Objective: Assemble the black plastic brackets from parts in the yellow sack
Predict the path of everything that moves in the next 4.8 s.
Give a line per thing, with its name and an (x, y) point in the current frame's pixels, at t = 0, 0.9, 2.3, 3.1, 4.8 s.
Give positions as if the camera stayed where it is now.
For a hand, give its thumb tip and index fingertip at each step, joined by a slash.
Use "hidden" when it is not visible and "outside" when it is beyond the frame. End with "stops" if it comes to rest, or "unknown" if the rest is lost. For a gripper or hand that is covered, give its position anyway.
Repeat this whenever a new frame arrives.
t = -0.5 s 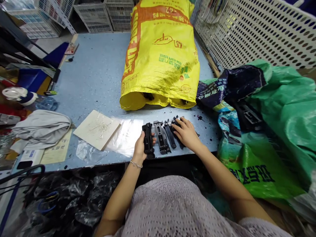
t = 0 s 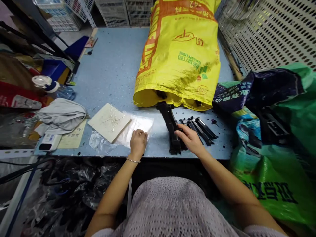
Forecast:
black plastic bracket: (170, 128) (146, 118) hidden hidden hidden
black plastic bracket: (182, 140) (182, 140) (159, 126) (150, 124) hidden
black plastic bracket: (188, 128) (188, 128) (188, 128) (188, 128) (175, 137)
left hand: (147, 133)/(147, 134) (129, 134)/(136, 132) (77, 176)/(75, 184) (137, 131)/(137, 133) unknown
right hand: (177, 132)/(174, 126) (147, 127)/(147, 129) (165, 121)/(157, 119) (152, 128)/(149, 127) (180, 142)/(181, 137)

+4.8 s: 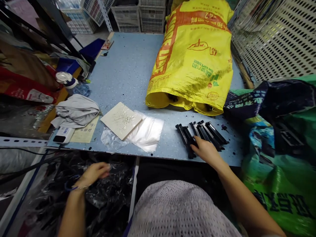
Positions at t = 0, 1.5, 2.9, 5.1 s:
black plastic bracket: (187, 140) (160, 124) hidden hidden
right hand: (191, 145)/(191, 140) (162, 133)/(159, 131) (205, 143)/(206, 141) (216, 138)/(215, 136)

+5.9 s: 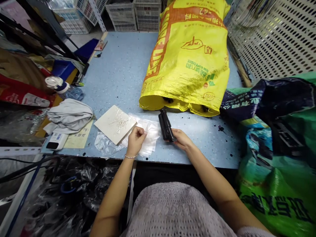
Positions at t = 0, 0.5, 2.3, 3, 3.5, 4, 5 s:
yellow woven sack: (188, 59) (188, 59) (188, 49) (189, 53) (190, 52) (190, 57) (192, 53)
black plastic bracket: (166, 126) (163, 143) hidden hidden hidden hidden hidden
black plastic bracket: hidden hidden hidden hidden hidden (215, 101) (179, 134)
left hand: (148, 133)/(147, 134) (150, 143)/(154, 128) unknown
right hand: (165, 131)/(164, 134) (164, 147)/(160, 139) (216, 63)/(218, 55) (215, 62)/(212, 63) (204, 86)/(204, 78) (208, 101)/(206, 99) (182, 130)/(180, 137)

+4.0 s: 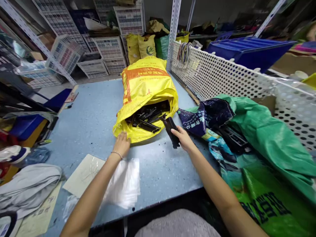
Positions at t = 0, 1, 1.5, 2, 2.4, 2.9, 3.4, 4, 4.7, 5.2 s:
black plastic bracket: (171, 132) (143, 182) (163, 177) (148, 182) (155, 178) stops
black plastic bracket: hidden hidden hidden hidden (132, 141) (121, 138) (143, 176) (133, 171) (152, 177) (152, 177)
left hand: (132, 143)/(135, 138) (147, 165)/(150, 159) (168, 202)/(168, 175) (159, 180)/(155, 161) (140, 156)/(137, 143) (136, 133)/(124, 128) (145, 152)/(151, 153) (140, 155)/(135, 148) (148, 157)/(140, 147) unknown
right hand: (170, 129)/(170, 126) (153, 166)/(155, 173) (164, 154)/(167, 161) unknown

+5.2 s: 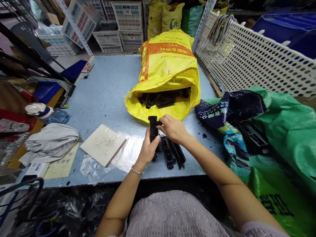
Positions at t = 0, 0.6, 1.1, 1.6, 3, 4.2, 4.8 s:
black plastic bracket: (178, 154) (178, 154) (178, 154) (178, 154) (178, 154) (178, 154) (183, 149)
black plastic bracket: (168, 153) (168, 153) (168, 153) (168, 153) (168, 153) (168, 153) (177, 149)
black plastic bracket: (154, 134) (150, 136) (162, 153) (166, 154) stops
black plastic bracket: hidden hidden hidden (156, 135) (154, 148) (163, 155) (163, 155)
black plastic bracket: hidden hidden hidden hidden hidden (152, 135) (146, 149)
right hand: (158, 127)/(160, 122) (156, 148)/(158, 146) (169, 101)/(168, 101) (161, 127)/(162, 130) (161, 103)/(163, 101) (160, 127)/(160, 133) (173, 152)/(170, 141)

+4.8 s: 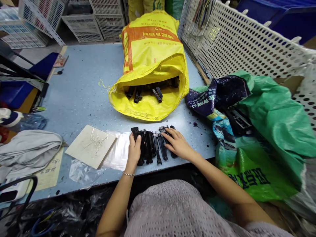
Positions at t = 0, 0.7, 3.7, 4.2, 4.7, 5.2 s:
black plastic bracket: (174, 140) (188, 136) stops
black plastic bracket: (168, 141) (180, 138) stops
black plastic bracket: (160, 147) (171, 144) stops
black plastic bracket: (149, 146) (149, 146) (149, 146) (152, 153) (141, 153) (129, 154)
black plastic bracket: (138, 145) (146, 145) hidden hidden hidden hidden
left hand: (140, 136)/(136, 131) (138, 147)/(136, 139) unknown
right hand: (166, 144)/(162, 134) (153, 157)/(151, 145) (129, 189)/(124, 180) (158, 136)/(147, 139) unknown

